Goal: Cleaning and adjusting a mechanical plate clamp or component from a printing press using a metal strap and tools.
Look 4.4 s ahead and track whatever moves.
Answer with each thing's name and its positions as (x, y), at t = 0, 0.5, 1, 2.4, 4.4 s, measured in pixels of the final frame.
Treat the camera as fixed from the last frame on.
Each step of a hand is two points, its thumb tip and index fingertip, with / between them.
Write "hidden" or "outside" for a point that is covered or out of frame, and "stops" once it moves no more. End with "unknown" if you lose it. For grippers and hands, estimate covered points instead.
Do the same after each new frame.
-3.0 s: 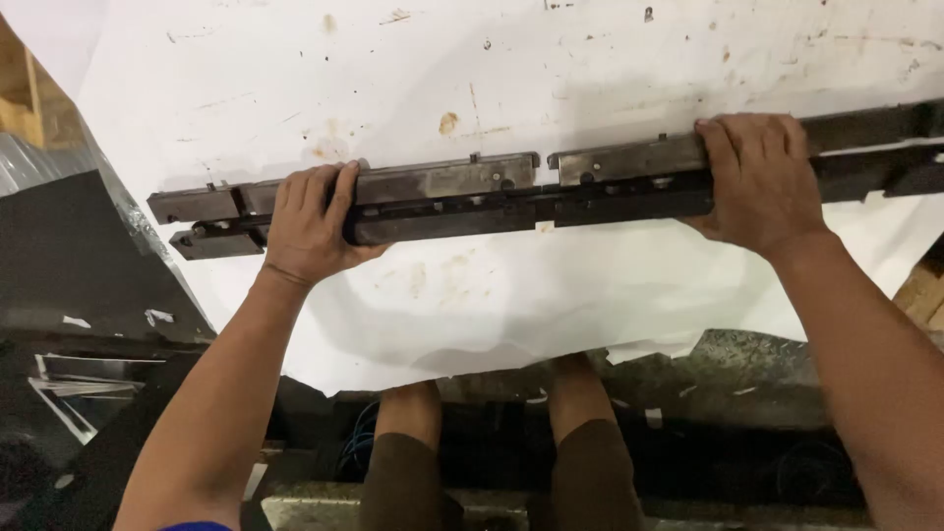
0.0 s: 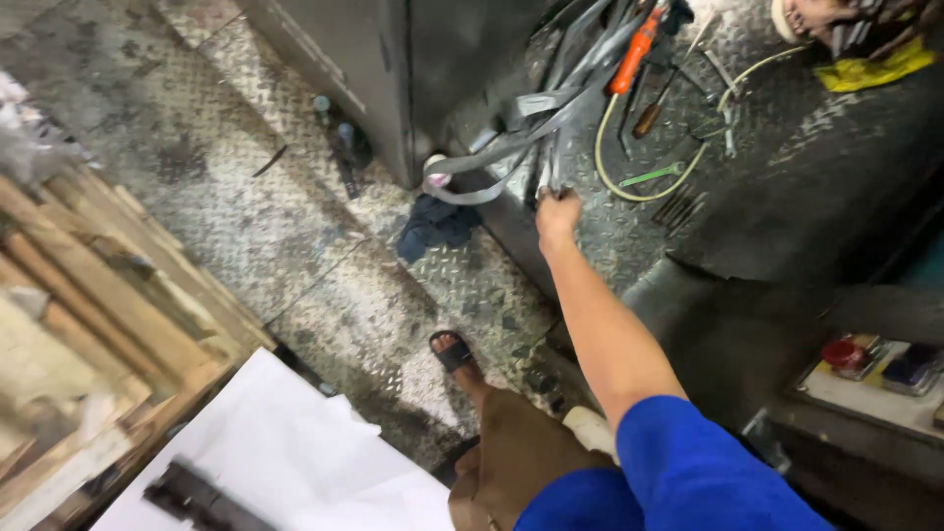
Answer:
long gray strap: (513, 145) (402, 264) (406, 355) outside outside
small flat metal blade: hidden (350, 503) hidden outside hidden
right hand: (544, 192)/(548, 195) (369, 499)/(363, 489) outside outside outside

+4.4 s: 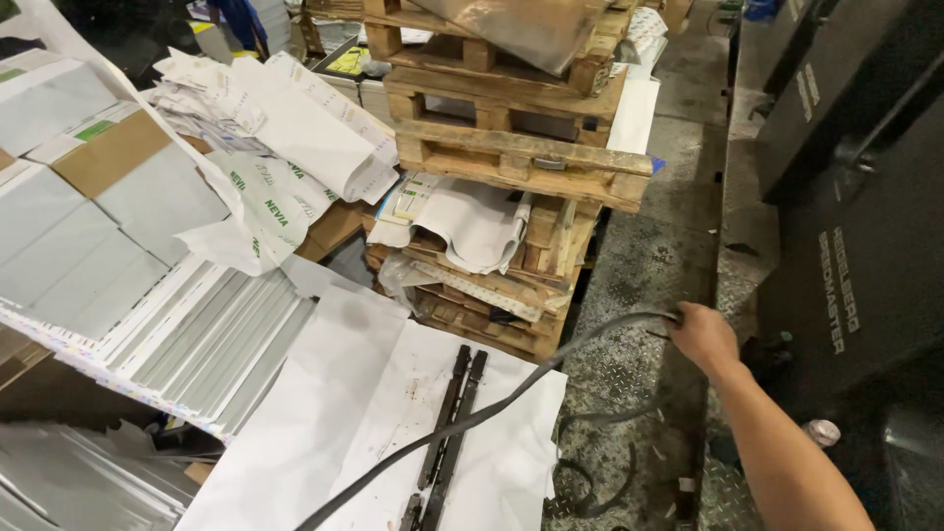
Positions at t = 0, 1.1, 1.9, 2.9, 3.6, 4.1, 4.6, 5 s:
long dark metal plate clamp: (434, 484) (434, 484) (434, 484) (434, 484) (425, 485) (424, 493) (431, 504) (427, 493)
long gray strap: (543, 369) (512, 453) (601, 393) (559, 364) (503, 370) (495, 369) stops
small flat metal blade: hidden (525, 472) (477, 514) (403, 435) stops
right hand: (666, 327)/(675, 312) (577, 444)/(560, 471) (617, 394)/(630, 396) (567, 355)/(567, 363) (475, 343)/(481, 345) (458, 346)/(463, 347) stops

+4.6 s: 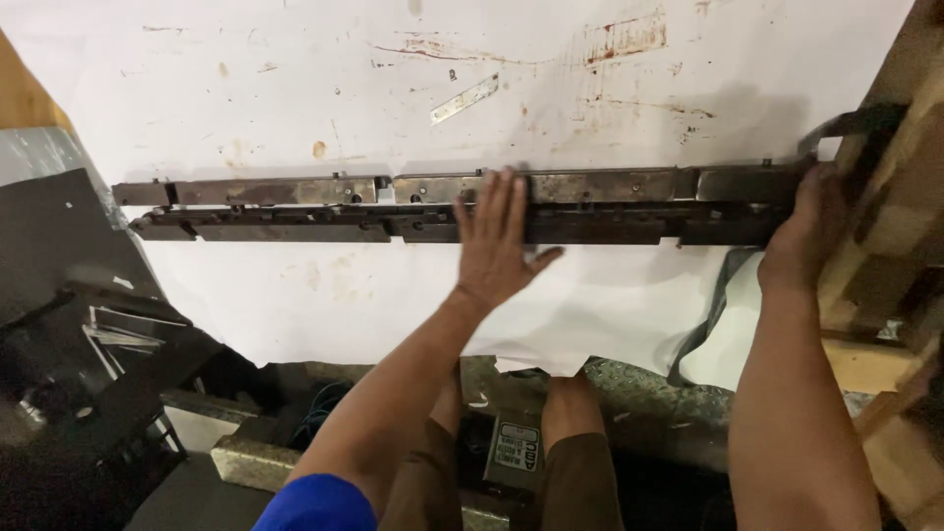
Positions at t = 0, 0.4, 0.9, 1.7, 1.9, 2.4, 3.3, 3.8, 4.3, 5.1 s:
long gray strap: (723, 280) (715, 281) (721, 279) (736, 282) (739, 275) (742, 273) (853, 124) (895, 89) (792, 127) (725, 130)
left hand: (566, 253)/(522, 179) (542, 235)/(514, 158) (539, 231)/(517, 157) (627, 233)/(617, 153) (664, 229)/(655, 141) (661, 225)/(656, 141) (663, 224)/(654, 142) stops
right hand: (825, 171)/(801, 160) (832, 173)/(808, 156) (816, 162)/(836, 150) (811, 170)/(813, 151) (814, 161)/(821, 141) (827, 162)/(834, 155) (834, 174)/(825, 139) (904, 123)/(901, 110) (790, 183)/(810, 139) (799, 179)/(785, 176)

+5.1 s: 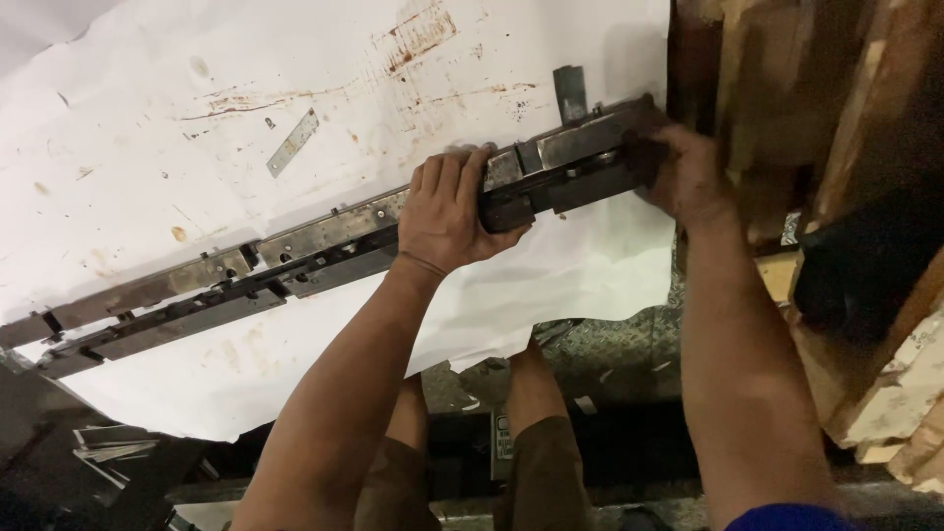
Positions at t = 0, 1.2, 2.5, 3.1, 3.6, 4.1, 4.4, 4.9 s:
long gray strap: (571, 94) (569, 115) hidden (544, 331) (586, 227) (584, 242) (586, 153) (596, 167)
left hand: (531, 214)/(487, 144) (541, 101)/(557, 74) (551, 219)/(498, 135) (550, 218)/(503, 137) (538, 208)/(506, 131) (541, 208)/(504, 135) stops
right hand: (650, 124)/(645, 122) (645, 151)/(636, 142) (649, 154)/(643, 154) (650, 154)/(640, 153) (577, 235)/(586, 228) (597, 270)/(587, 269) (614, 84)/(626, 65) (633, 163)/(657, 159)

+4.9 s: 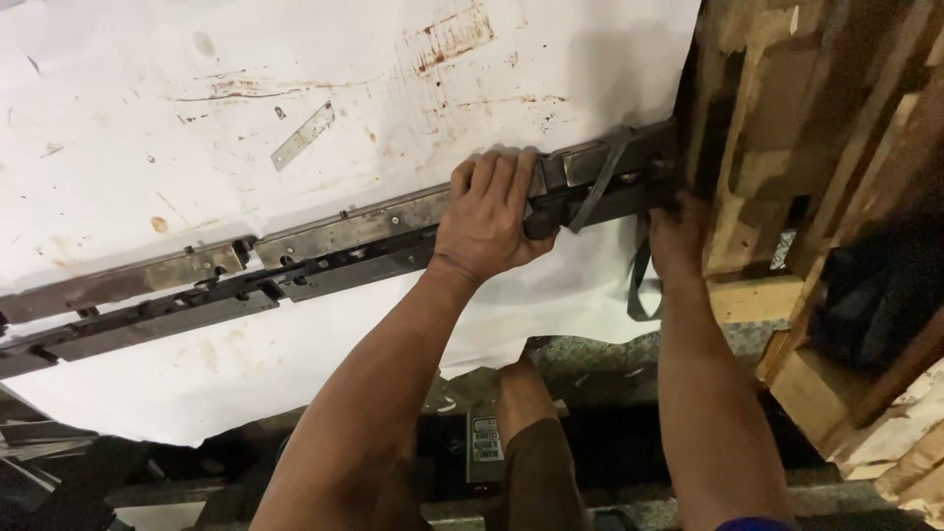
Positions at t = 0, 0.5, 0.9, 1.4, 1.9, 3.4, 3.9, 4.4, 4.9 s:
long dark metal plate clamp: (260, 271) (259, 272) (259, 273) (260, 272) (259, 273) (271, 271) (263, 279) (256, 288) (471, 218)
long gray strap: (602, 180) (594, 185) (590, 185) (596, 190) (559, 181) (560, 196) (551, 272) (560, 256) (564, 262)
left hand: (559, 222)/(529, 147) (566, 218)/(530, 146) (565, 221)/(531, 144) (557, 213)/(533, 144) (556, 212)/(544, 136) (548, 215)/(546, 137) (558, 218)/(542, 139) (521, 173)/(535, 142) (559, 105)/(549, 108)
right hand: (640, 180)/(661, 177) (577, 234)/(588, 229) (574, 241)/(579, 237) (618, 246)/(618, 227) (569, 219)/(571, 193) (562, 260)/(554, 241) (570, 284)/(550, 284) (545, 283)/(549, 264) (563, 305)/(545, 292)

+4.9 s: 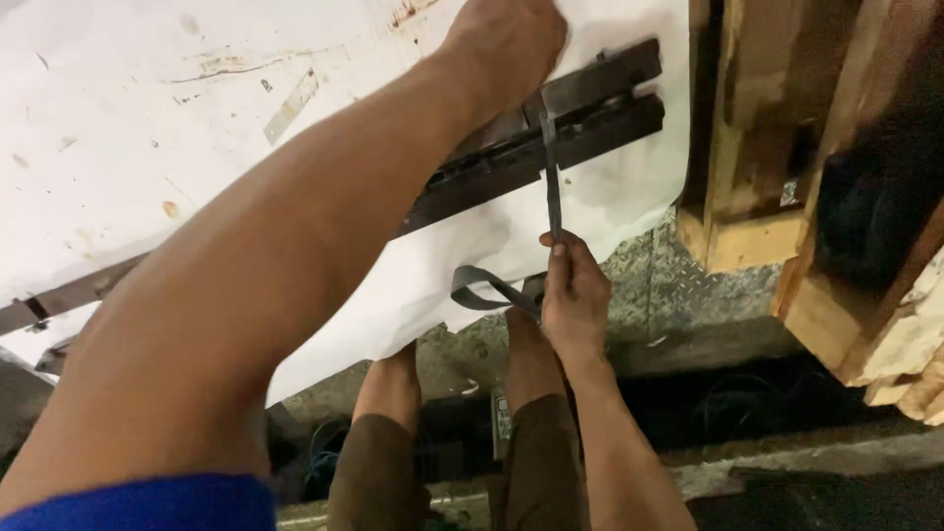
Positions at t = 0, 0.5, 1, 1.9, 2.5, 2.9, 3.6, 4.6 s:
long dark metal plate clamp: (457, 177) (251, 251) (235, 257) (245, 252) (253, 248) (240, 248) (243, 240) (243, 240)
long gray strap: (555, 214) (534, 220) (593, 180) (569, 217) (596, 191) (587, 185) (536, 209) (503, 216)
left hand: (535, 58)/(527, 63) (536, 140)/(534, 143) (536, 128)/(532, 131) (510, 130)/(525, 107) (496, 168)/(499, 142) (524, 171)/(515, 167) (524, 55)/(548, 88) (514, 73)/(512, 66)
right hand: (555, 255)/(538, 245) (551, 152)/(559, 165) (562, 108)/(573, 102) (540, 117)/(542, 106) (563, 70)/(560, 48) (538, 62)/(563, 37) (555, 105)/(558, 77) (566, 84)/(569, 86)

